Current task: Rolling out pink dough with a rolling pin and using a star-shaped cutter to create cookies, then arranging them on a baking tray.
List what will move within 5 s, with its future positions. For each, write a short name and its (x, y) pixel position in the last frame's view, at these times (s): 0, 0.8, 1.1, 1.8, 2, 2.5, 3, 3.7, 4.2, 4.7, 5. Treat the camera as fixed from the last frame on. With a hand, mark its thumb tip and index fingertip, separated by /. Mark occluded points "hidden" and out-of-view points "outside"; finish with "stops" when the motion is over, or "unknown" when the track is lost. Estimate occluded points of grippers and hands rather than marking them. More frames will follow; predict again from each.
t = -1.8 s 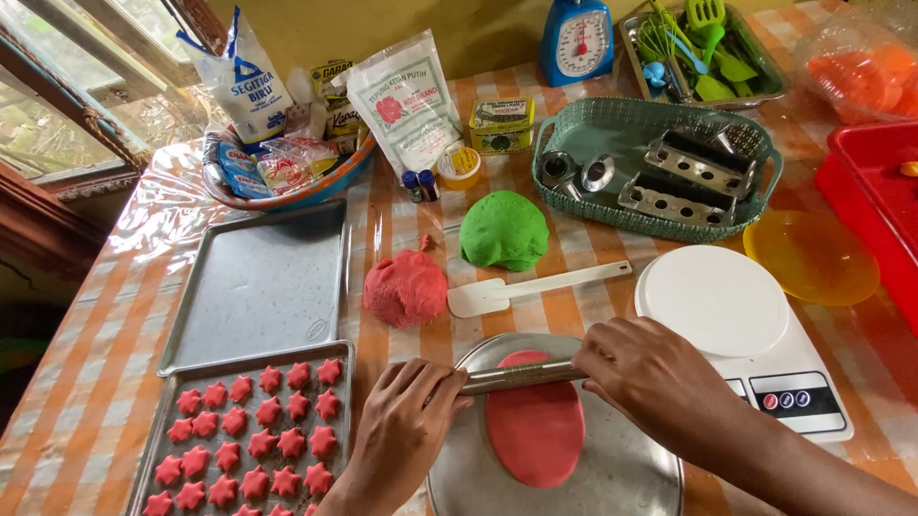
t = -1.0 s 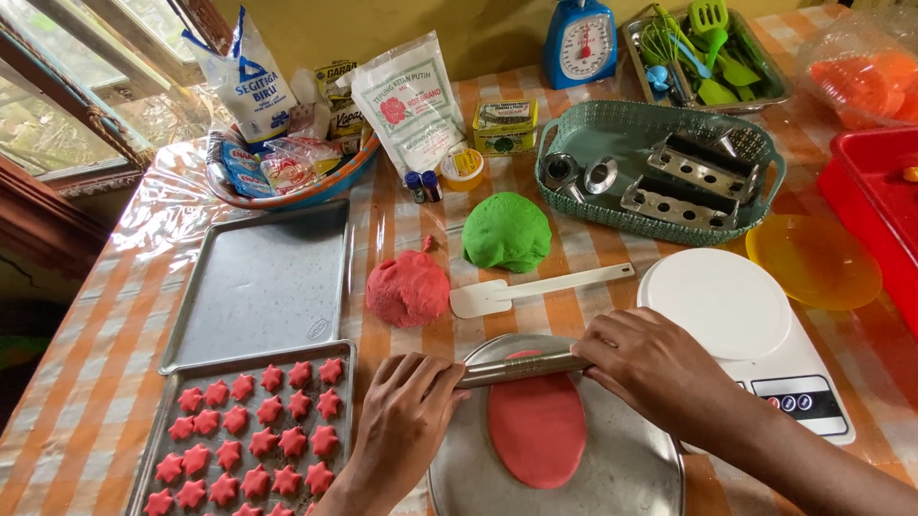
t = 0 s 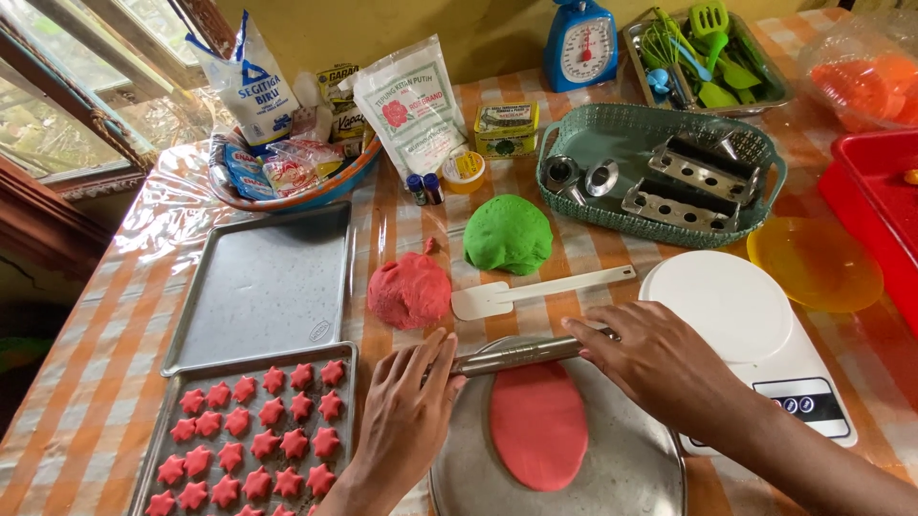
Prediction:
stainless steel rolling pin: (519, 355) (523, 367) (523, 372) (525, 382) (526, 388) (527, 390) (526, 397) (528, 400) (527, 403) stops
left hand: (460, 378)/(453, 338) (465, 386)/(462, 345) (457, 388)/(466, 365) (458, 393)/(470, 374) (466, 399)/(469, 384) (472, 397)/(474, 379) (477, 407)/(470, 398) (480, 408)/(478, 393) (487, 420)/(479, 402) (484, 411)/(476, 404) (487, 422)/(477, 407)
right hand: (591, 357)/(569, 324) (576, 378)/(561, 331) (580, 379)/(576, 365) (586, 389)/(570, 371) (581, 401)/(572, 382) (581, 398)/(565, 375) (581, 411)/(573, 392) (574, 413)/(569, 394) (575, 420)/(567, 394) (584, 415)/(570, 389) (583, 422)/(578, 406)

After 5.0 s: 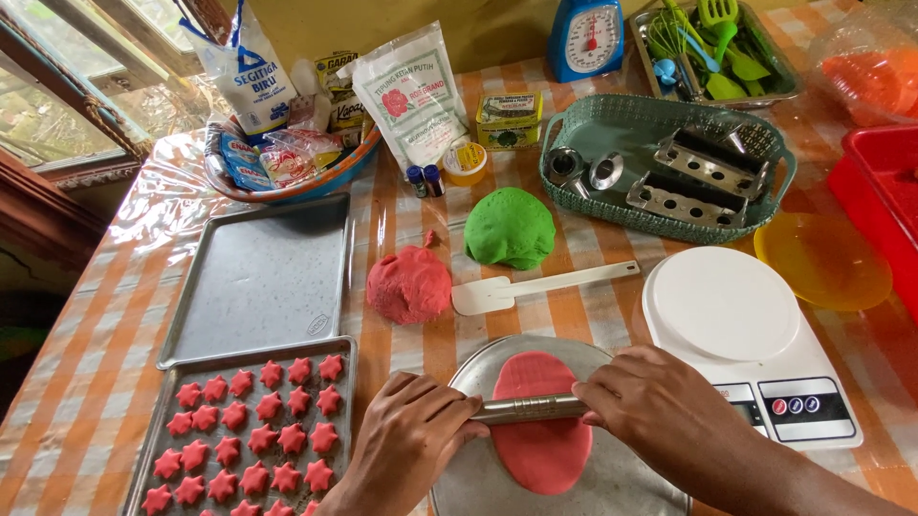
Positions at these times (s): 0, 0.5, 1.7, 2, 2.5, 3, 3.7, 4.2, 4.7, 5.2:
stainless steel rolling pin: (532, 409) (533, 414) (540, 429) (540, 438) (542, 440) (556, 428) (544, 438) (547, 445) (549, 455) (551, 471)
left hand: (490, 422)/(480, 407) (492, 426)/(476, 392) (488, 454)/(480, 436) (498, 466)/(487, 425) (499, 461)/(475, 443) (494, 455)/(478, 437) (503, 465)/(484, 437) (492, 469)/(475, 450) (494, 470)/(486, 452) (511, 494)/(482, 465)
right hand: (586, 422)/(582, 406) (585, 426)/(574, 396) (604, 444)/(597, 432) (592, 464)/(573, 419) (613, 445)/(592, 446) outside/(528, 510) (603, 445)/(578, 434) (601, 458)/(611, 447) (603, 467)/(604, 448) (616, 502)/(600, 461)

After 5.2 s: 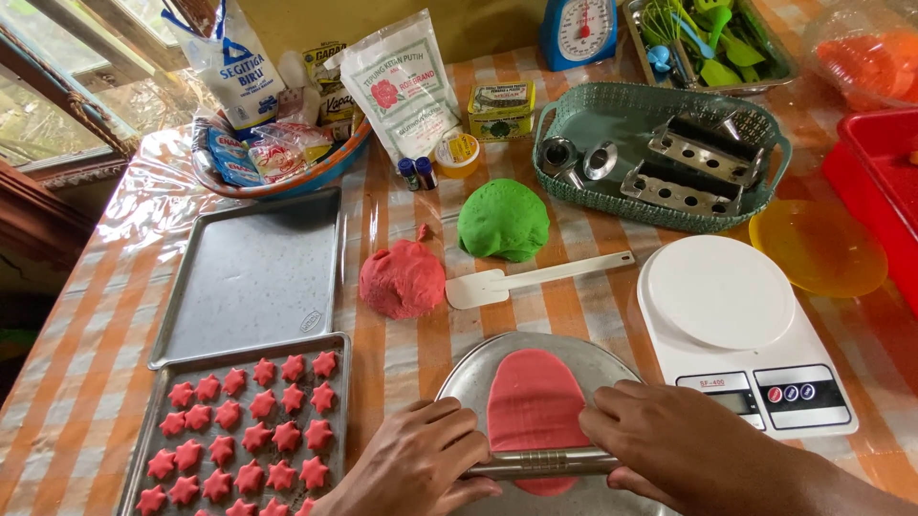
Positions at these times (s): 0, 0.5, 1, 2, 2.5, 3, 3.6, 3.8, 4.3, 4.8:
stainless steel rolling pin: (546, 462) (546, 463) (547, 480) (542, 450) (536, 434) (533, 412) (532, 406) (529, 401) (528, 398) (528, 392)
left hand: (507, 485)/(477, 457) (505, 484)/(474, 460) (514, 500)/(474, 477) (506, 485)/(478, 445) (500, 457)/(483, 427) (494, 428)/(477, 417) (489, 428)/(476, 409) (483, 419)/(481, 393) (481, 412)/(471, 397) (478, 409)/(469, 390)
right hand: (612, 490)/(596, 450) (606, 482)/(612, 457) (621, 500)/(606, 456) (605, 481)/(595, 434) (597, 450)/(596, 427) (605, 404)/(595, 406) (591, 416)/(600, 409) (593, 410)/(585, 389) (586, 408)/(595, 397) (593, 404)/(599, 387)

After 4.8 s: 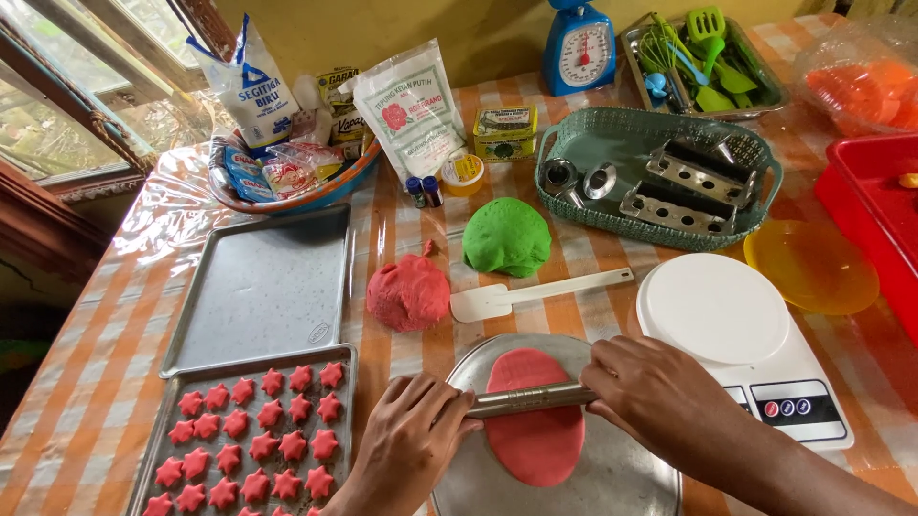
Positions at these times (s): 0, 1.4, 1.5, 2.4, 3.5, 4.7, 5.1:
stainless steel rolling pin: (529, 400) (526, 381) (524, 378) (520, 358) (520, 363) (523, 381) (524, 381)
left hand: (481, 415)/(472, 397) (466, 399)/(465, 381) (464, 397)/(464, 375) (457, 381)/(463, 350) (452, 388)/(461, 364) (462, 402)/(464, 382) (461, 394)/(467, 375)
right hand: (593, 413)/(599, 397) (591, 392)/(587, 376) (588, 385)/(581, 370) (585, 357)/(566, 334) (583, 366)/(578, 357) (589, 393)/(574, 371) (601, 383)/(567, 364)

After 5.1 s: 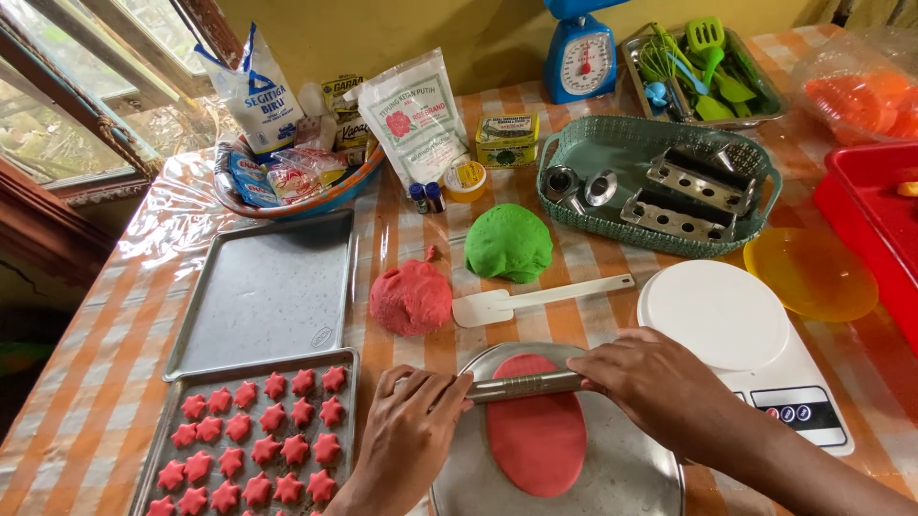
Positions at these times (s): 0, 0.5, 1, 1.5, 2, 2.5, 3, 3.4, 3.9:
stainless steel rolling pin: (526, 386) (529, 395) (528, 400) (529, 402) (528, 404) (530, 409) (532, 417) (534, 420) (537, 426)
left hand: (463, 398)/(470, 379) (472, 407)/(469, 406) (478, 408)/(480, 394) (480, 424)/(483, 403) (479, 418)/(479, 408) (482, 417)/(478, 400) (492, 433)/(483, 414) (492, 433)/(478, 418) (494, 429)/(480, 426)
right hand: (602, 388)/(569, 369) (589, 411)/(585, 392) (579, 414)/(574, 394) (575, 412)/(566, 386) (579, 416)/(567, 396) (577, 419)/(565, 379) (586, 440)/(585, 412) (588, 434)/(594, 419) (587, 433)/(591, 421)

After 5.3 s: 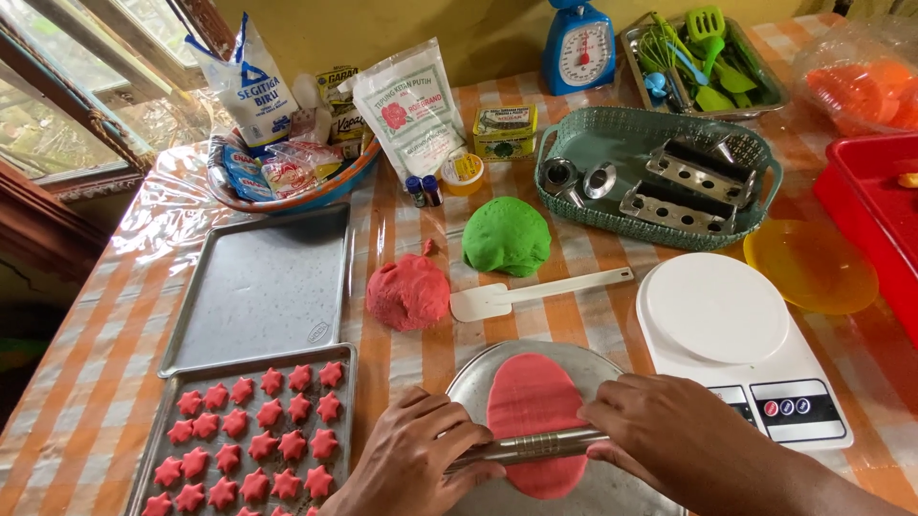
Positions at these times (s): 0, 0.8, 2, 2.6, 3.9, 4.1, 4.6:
stainless steel rolling pin: (536, 447) (541, 454) (544, 480) (544, 493) (540, 457) (537, 449) (534, 439)
left hand: (508, 469)/(487, 440) (501, 465)/(487, 450) (521, 499)/(478, 472) (502, 462)/(475, 482) (510, 479)/(476, 456) (506, 463)/(471, 451) (505, 458)/(476, 442)
right hand: (589, 460)/(590, 437) (597, 467)/(596, 445) (613, 505)/(591, 456) (617, 507)/(607, 470) (596, 481)/(593, 439) (590, 464)/(598, 440) (581, 456)/(590, 436)

